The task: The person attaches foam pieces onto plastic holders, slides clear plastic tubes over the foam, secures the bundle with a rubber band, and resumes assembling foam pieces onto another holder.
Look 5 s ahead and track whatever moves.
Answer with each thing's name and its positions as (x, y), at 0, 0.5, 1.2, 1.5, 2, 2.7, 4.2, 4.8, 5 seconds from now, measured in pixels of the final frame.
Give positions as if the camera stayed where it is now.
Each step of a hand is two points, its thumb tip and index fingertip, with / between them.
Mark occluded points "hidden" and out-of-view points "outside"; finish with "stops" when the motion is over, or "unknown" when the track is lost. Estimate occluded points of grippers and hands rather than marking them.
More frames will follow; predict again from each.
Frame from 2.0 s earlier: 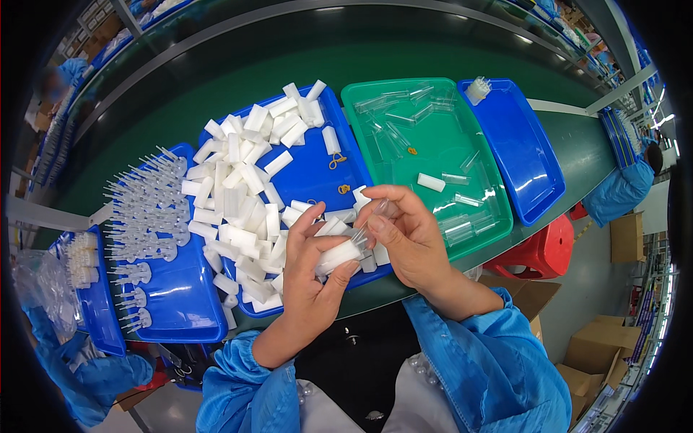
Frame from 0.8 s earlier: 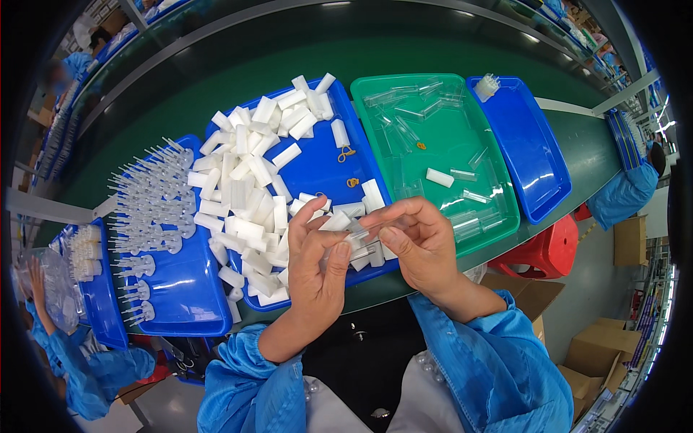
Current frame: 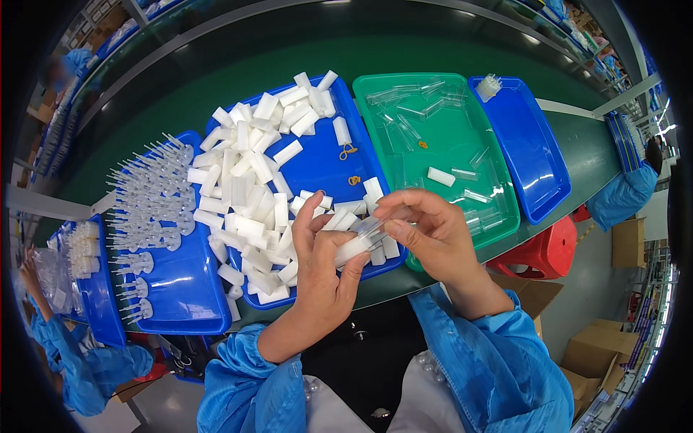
plastic holder with white foam pieces: (349, 248) (350, 250) (350, 250) (360, 253) (353, 252) (350, 245) (326, 243) (339, 243) (348, 247)
clear plastic tube: (375, 232) (367, 248) (361, 250) (370, 250) (364, 250) (362, 249) hidden hidden hidden
clear plastic tube: hidden hidden hidden hidden hidden hidden (453, 188) (367, 236) (379, 242)
left hand: (362, 251)/(354, 235) (363, 260)/(344, 227) (361, 259)/(346, 228) (365, 260)/(353, 243) (349, 266)/(331, 251) (338, 262)/(325, 255) (317, 254)/(306, 250) (332, 260)/(317, 253) (343, 263)/(330, 256)
right hand: (387, 230)/(382, 206) (384, 243)/(383, 225) (366, 254)/(372, 230) (371, 253)/(381, 227) (365, 254)/(373, 224) (364, 258)/(370, 230) (456, 194)/(462, 171) (369, 250)/(367, 231) (373, 253)/(372, 233)

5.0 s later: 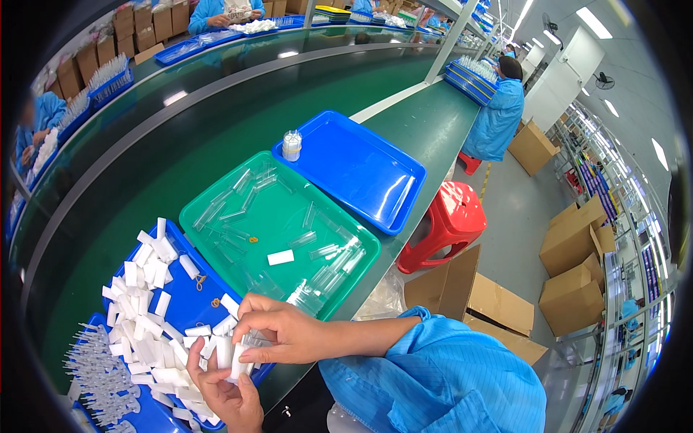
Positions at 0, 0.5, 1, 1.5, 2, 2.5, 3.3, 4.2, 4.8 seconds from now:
clear plastic tube: (246, 346) (251, 346) (251, 347) (253, 348) (246, 330) (244, 327) (251, 312) (264, 303) (256, 296)
left hand: (238, 372)/(226, 372) (252, 368)/(236, 361) (247, 360)/(241, 352) (253, 360)/(239, 358) (238, 363)/(238, 352) (231, 361)/(234, 349) (229, 363)/(237, 351) unknown
right hand: (245, 357)/(238, 342) (250, 357)/(246, 348) (247, 360)/(243, 352) (247, 367)/(238, 353) (253, 321)/(244, 320) (247, 318)/(239, 310) (247, 313)/(244, 297) (249, 303)/(236, 287) (253, 286)/(238, 269)

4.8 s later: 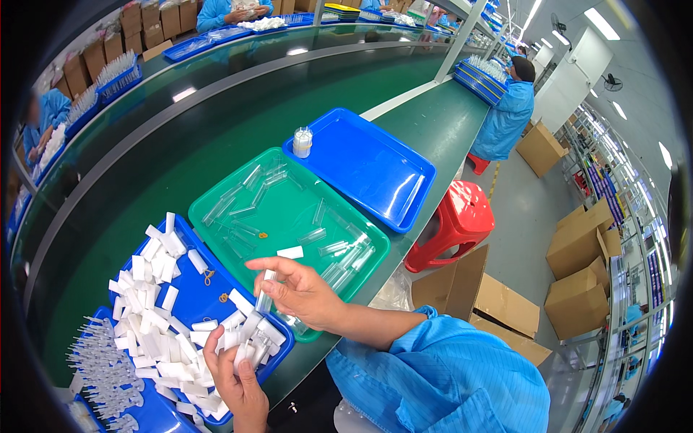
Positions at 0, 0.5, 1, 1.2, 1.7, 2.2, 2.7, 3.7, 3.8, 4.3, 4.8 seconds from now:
clear plastic tube: (265, 292) (283, 285) (269, 288) (261, 297) (256, 311) (255, 323) stops
right hand: (262, 281)/(247, 265) (265, 283)/(262, 269) (267, 294)/(256, 268) (262, 299)/(248, 274) (260, 314)/(252, 283) (258, 323)/(253, 300) (261, 325)/(259, 306) (260, 333)/(257, 311) (260, 332)/(258, 310) (260, 334)/(255, 314) (260, 326)/(259, 309)

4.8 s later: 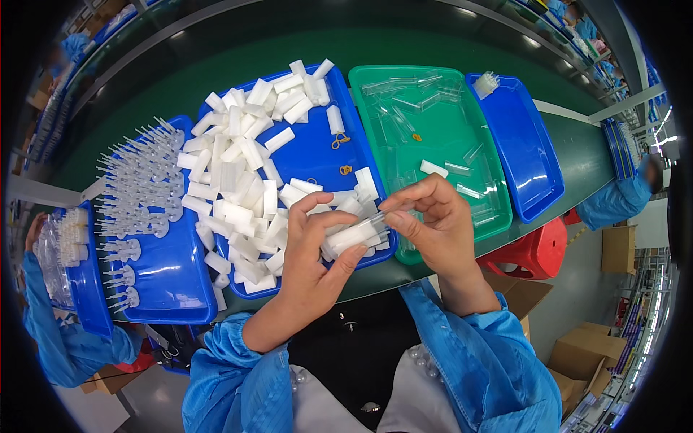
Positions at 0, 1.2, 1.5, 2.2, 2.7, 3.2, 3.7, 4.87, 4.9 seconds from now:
plastic holder with white foam pieces: (351, 237) (351, 235) (350, 234) (351, 236) (354, 252) (343, 248) (337, 242) stops
clear plastic tube: (379, 220) (376, 237) (373, 236) (358, 247) (362, 253) hidden hidden hidden hidden
clear plastic tube: (457, 168) (457, 168) (457, 168) (457, 168) (457, 168) hidden hidden (395, 194) (395, 194)
left hand: (362, 253)/(351, 219) (339, 256)/(341, 206) (339, 256)/(342, 215) (356, 268)/(333, 204) (361, 265)/(355, 243) (351, 258)/(345, 246) (345, 249)/(340, 235) (349, 247)/(346, 230) (349, 248)/(347, 230)
right hand: (385, 221)/(396, 203) (379, 251)/(388, 231) (385, 247)/(390, 227) (374, 264)/(381, 245) (378, 266)/(379, 254) (447, 174)/(444, 165) (445, 165)/(441, 147) (407, 187)/(396, 166) (411, 187)/(401, 165)

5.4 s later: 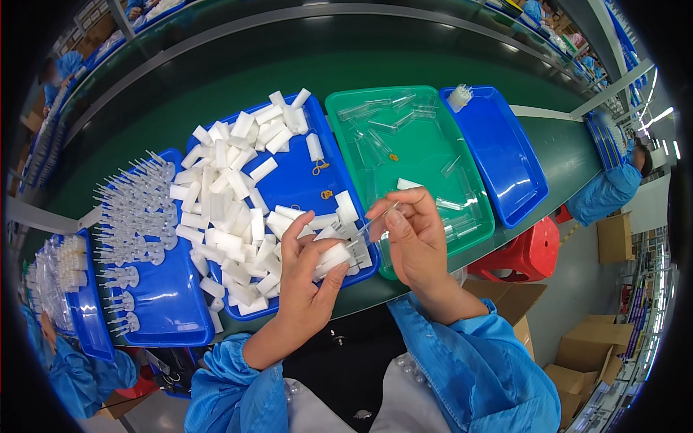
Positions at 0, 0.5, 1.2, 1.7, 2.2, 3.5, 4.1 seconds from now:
clear plastic tube: (377, 220) (364, 229) (360, 234) (363, 233) (370, 221) (357, 236) (348, 244)
right hand: (392, 217)/(390, 196) (373, 226)/(373, 209) (367, 238)/(377, 221) (373, 235)/(371, 211) (386, 218)/(369, 194) (370, 239)/(367, 222) (369, 242)/(369, 225)

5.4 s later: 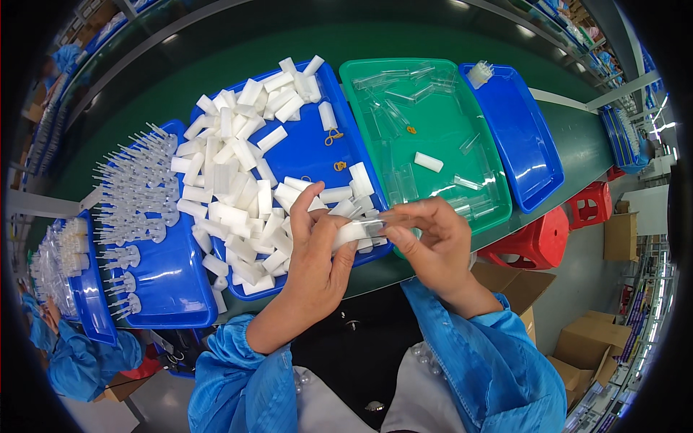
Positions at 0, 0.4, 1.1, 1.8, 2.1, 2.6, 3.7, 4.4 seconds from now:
plastic holder with white foam pieces: (349, 233) (350, 232) (338, 237) (357, 254) (356, 254) (337, 238) (333, 229) (338, 232)
clear plastic tube: (376, 226) (373, 223) (351, 246) (363, 257) hidden hidden hidden hidden
clear plastic tube: (470, 143) (470, 143) (470, 143) (470, 143) (470, 143) hidden (403, 190) (376, 207)
left hand: (351, 240)/(352, 226) (349, 241)/(352, 223) (343, 270)/(305, 203) (364, 267)/(358, 233) (364, 267)/(359, 245) (351, 249)/(344, 231) (347, 241)/(342, 217) (352, 241)/(342, 223)
right hand: (390, 233)/(395, 211) (389, 228)/(393, 205) (367, 247)/(369, 228) (378, 281)/(383, 264) (394, 263)/(392, 245) (456, 159)/(455, 144) (409, 197)/(413, 156) (380, 210)/(377, 183)

